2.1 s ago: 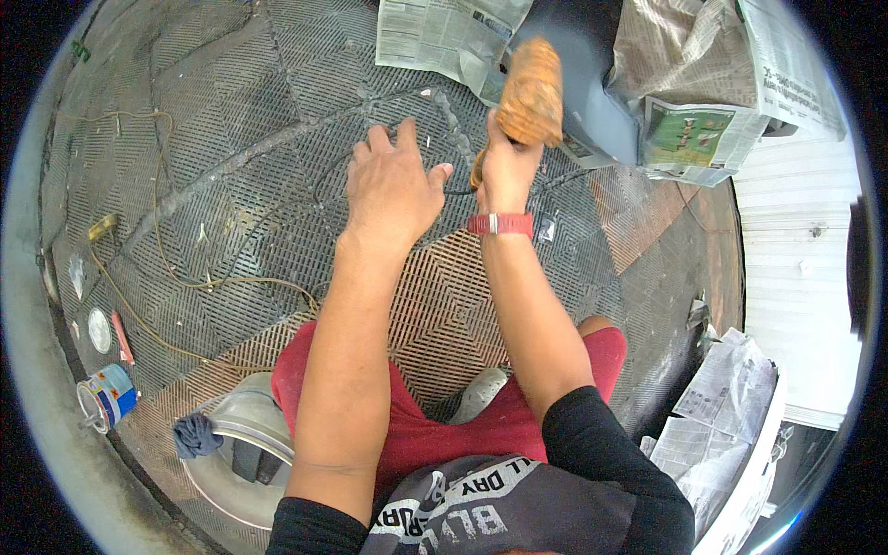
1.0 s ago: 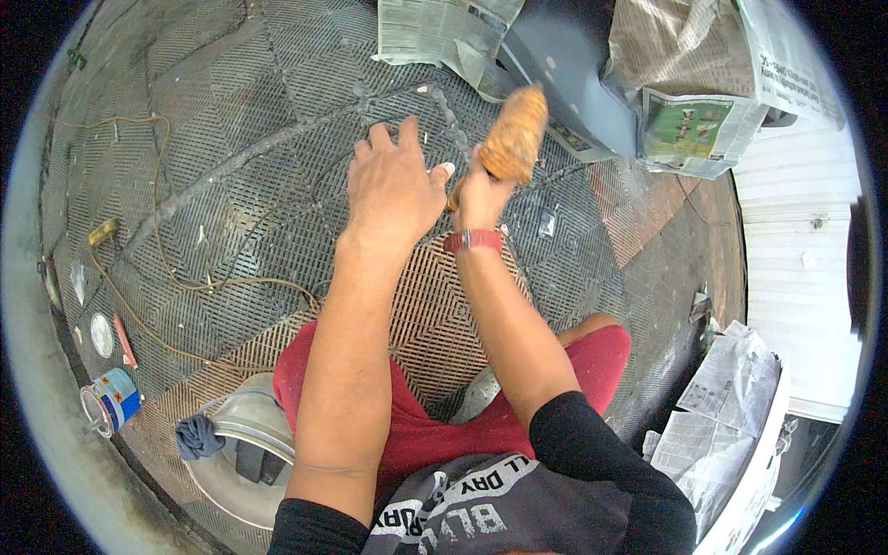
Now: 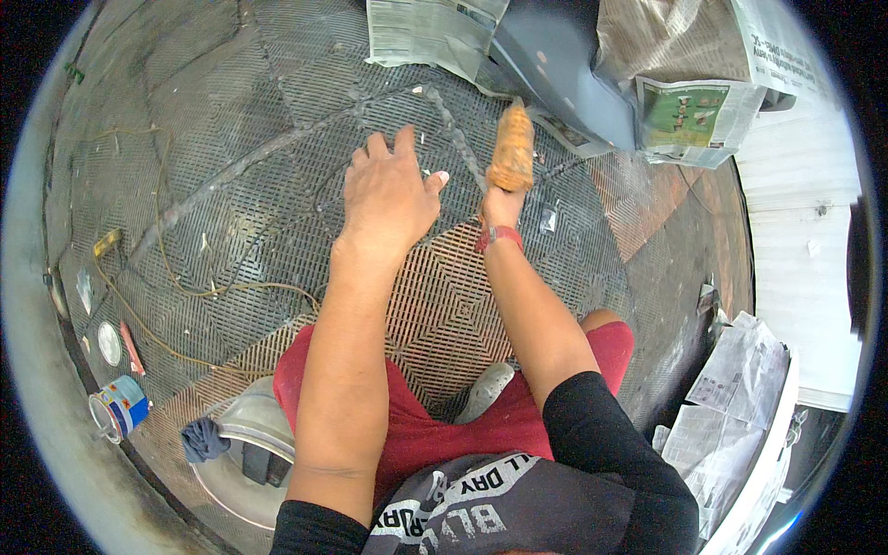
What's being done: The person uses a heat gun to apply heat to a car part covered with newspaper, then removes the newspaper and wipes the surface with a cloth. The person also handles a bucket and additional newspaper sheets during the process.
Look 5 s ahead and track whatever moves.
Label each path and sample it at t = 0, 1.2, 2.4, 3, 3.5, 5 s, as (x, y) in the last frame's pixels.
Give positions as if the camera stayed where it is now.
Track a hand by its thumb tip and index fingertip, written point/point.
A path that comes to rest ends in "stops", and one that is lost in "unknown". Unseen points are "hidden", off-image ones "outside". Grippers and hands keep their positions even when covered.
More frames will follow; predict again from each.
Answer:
orange heat gun: (512, 151) (629, 205) (640, 206) (647, 187) (644, 172) (618, 206)
left hand: (438, 176)/(402, 130) (455, 195)/(434, 150) (466, 200)/(446, 154) stops
right hand: (487, 170)/(509, 162) (616, 210)/(617, 211) (627, 206)/(624, 208) (634, 195)/(632, 195) (636, 180)/(624, 178) (605, 210)/(602, 210)

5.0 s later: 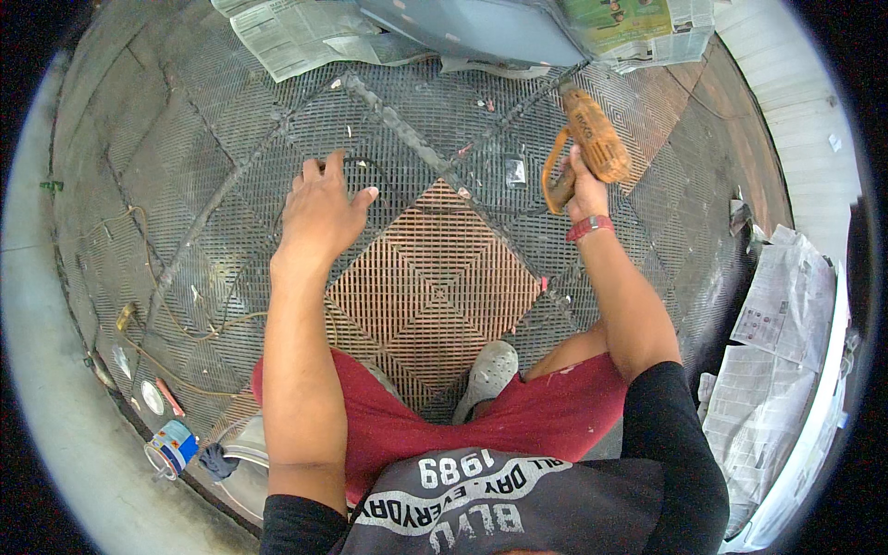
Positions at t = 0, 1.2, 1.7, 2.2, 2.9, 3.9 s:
orange heat gun: (590, 137) (561, 131) (585, 106) (577, 87) (610, 98) (571, 138)
right hand: (574, 146)/(573, 146) (541, 144)/(544, 144) (567, 120)/(566, 120) (559, 104)/(557, 104) (596, 103)/(587, 111) (548, 150)/(552, 149)

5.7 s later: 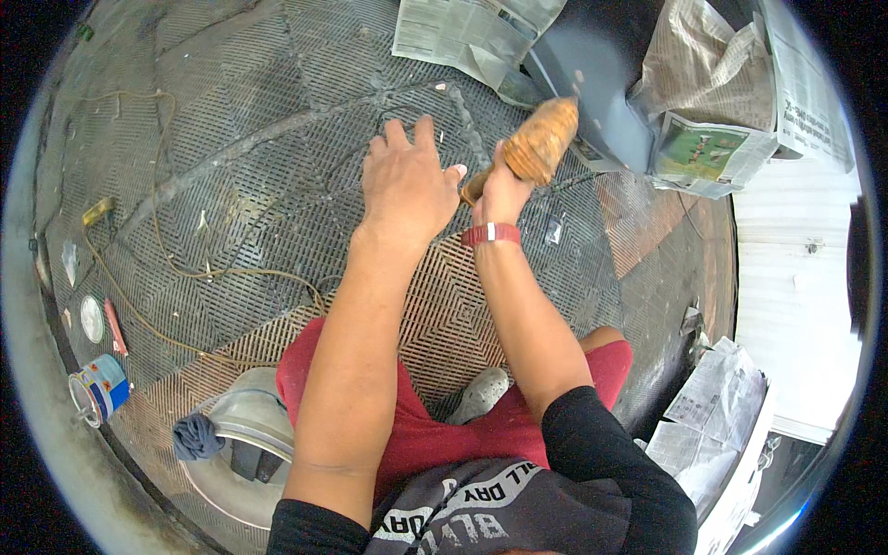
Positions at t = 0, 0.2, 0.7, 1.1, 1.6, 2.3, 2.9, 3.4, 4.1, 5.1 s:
orange heat gun: (536, 143) (528, 88) (577, 140) (559, 75) (625, 144) (664, 220) (638, 230) (611, 198) (620, 231) (514, 136)
left hand: (454, 170)/(417, 120) (457, 164)/(420, 115) (462, 165)/(427, 114) (468, 166)/(433, 115) (465, 164)/(431, 114) (473, 172)/(442, 123) (485, 177)/(456, 129) stops
right hand: (501, 145)/(519, 146) (492, 91)/(508, 93) (528, 129)/(549, 133) (520, 84)/(533, 82) (599, 140)/(590, 141) (667, 219)/(647, 216) (635, 226)/(618, 229) (601, 208)/(590, 211) (606, 218)/(598, 220) (497, 155)/(518, 148)

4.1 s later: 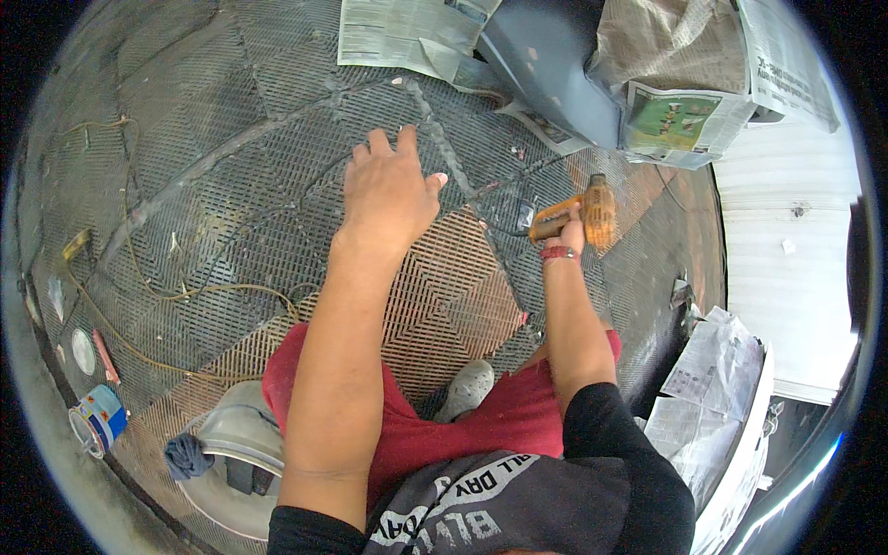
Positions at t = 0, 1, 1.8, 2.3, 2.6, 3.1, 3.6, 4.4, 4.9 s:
orange heat gun: (594, 214) (472, 128) (601, 211) (521, 174) (556, 164) (642, 217) (606, 164) (517, 78) (474, 64)
right hand: (578, 201)/(570, 204) (455, 149)/(477, 139) (578, 204)/(583, 207) (492, 189)/(499, 187) (534, 185)/(534, 179) (626, 208)/(619, 213) (582, 178)/(579, 181) (483, 106)/(516, 88) (449, 93)/(470, 78)

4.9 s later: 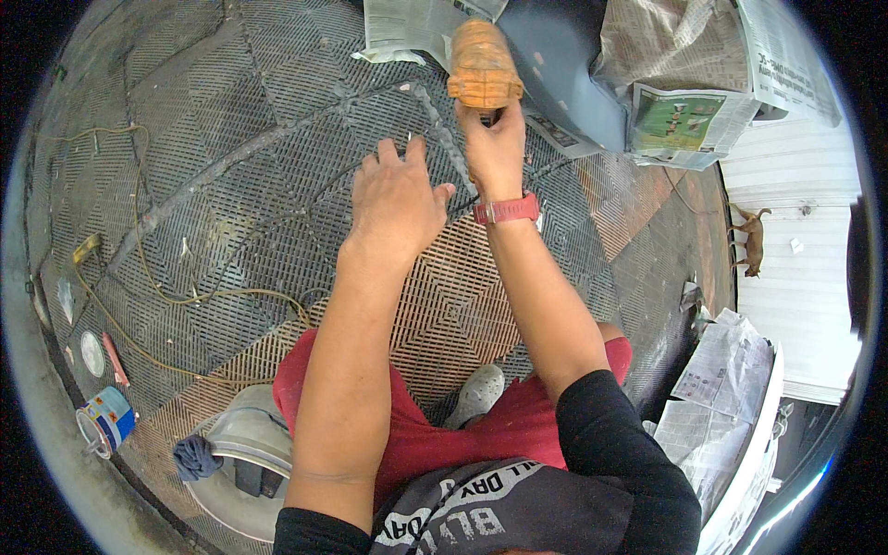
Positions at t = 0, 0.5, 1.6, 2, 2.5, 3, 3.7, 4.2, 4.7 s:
orange heat gun: (483, 69) (588, 152) (537, 149) (492, 102) (525, 189) (488, 128) (595, 220) (602, 193) (632, 214)
left hand: (443, 188)/(411, 140) (442, 187)/(409, 139) (445, 190)/(412, 142) (449, 193)/(418, 144) (448, 195)/(421, 148) (447, 197)/(419, 150) (455, 198)/(429, 153) (457, 201)/(434, 157) (456, 203)/(435, 158)
right hand: (459, 99)/(479, 84) (548, 140)/(556, 143) (493, 154)/(509, 154) (460, 117)/(480, 110) (497, 186)/(503, 187) (463, 141)/(476, 136) (572, 215)/(574, 219) (592, 208)/(589, 208) (613, 213)/(609, 213)

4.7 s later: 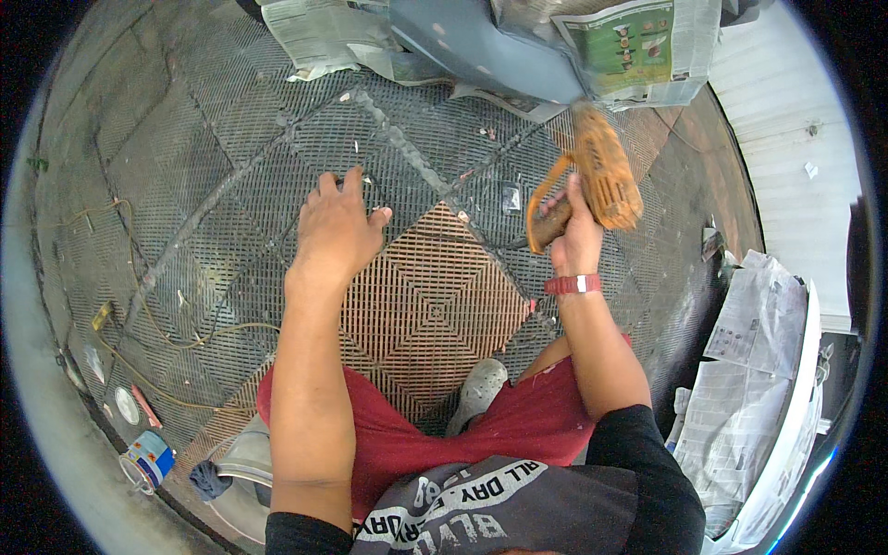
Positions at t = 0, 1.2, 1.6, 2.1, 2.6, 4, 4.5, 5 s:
orange heat gun: (598, 172) (601, 127) (626, 164) (553, 172) (597, 190) (399, 98) (405, 99) (440, 60)
right hand: (573, 177)/(571, 178) (592, 146)/(576, 143) (615, 157)/(604, 163) (538, 181)/(538, 183) (566, 182)/(568, 185) (369, 130)/(390, 117) (354, 119)/(377, 109) (395, 78)/(399, 81)

